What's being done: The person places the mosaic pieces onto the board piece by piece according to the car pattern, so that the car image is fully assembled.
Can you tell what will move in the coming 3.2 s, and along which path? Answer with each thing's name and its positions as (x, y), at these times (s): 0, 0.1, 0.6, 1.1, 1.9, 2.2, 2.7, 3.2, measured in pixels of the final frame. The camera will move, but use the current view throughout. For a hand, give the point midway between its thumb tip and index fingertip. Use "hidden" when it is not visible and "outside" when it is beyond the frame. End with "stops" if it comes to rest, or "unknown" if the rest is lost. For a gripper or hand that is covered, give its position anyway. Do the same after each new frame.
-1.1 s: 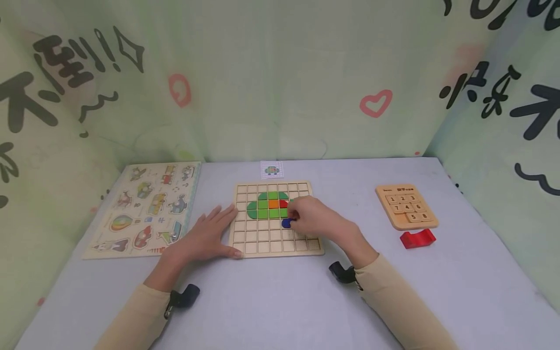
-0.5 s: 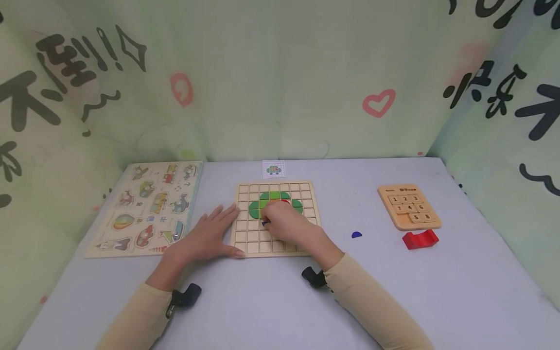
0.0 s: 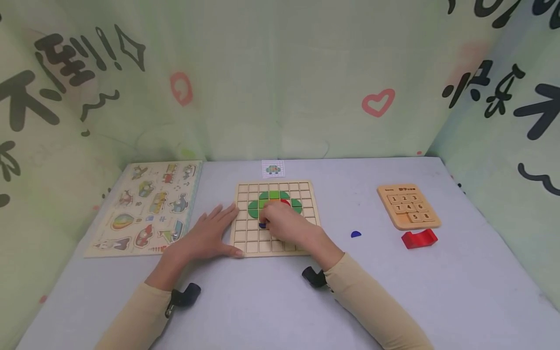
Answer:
blue semicircle mosaic piece: (355, 234) (355, 234) (355, 234) (355, 234) (350, 229) (347, 229) (347, 231) (304, 221)
right hand: (273, 223) (274, 222) (307, 219) (350, 224) (357, 227) (354, 228) (356, 229) (313, 220)

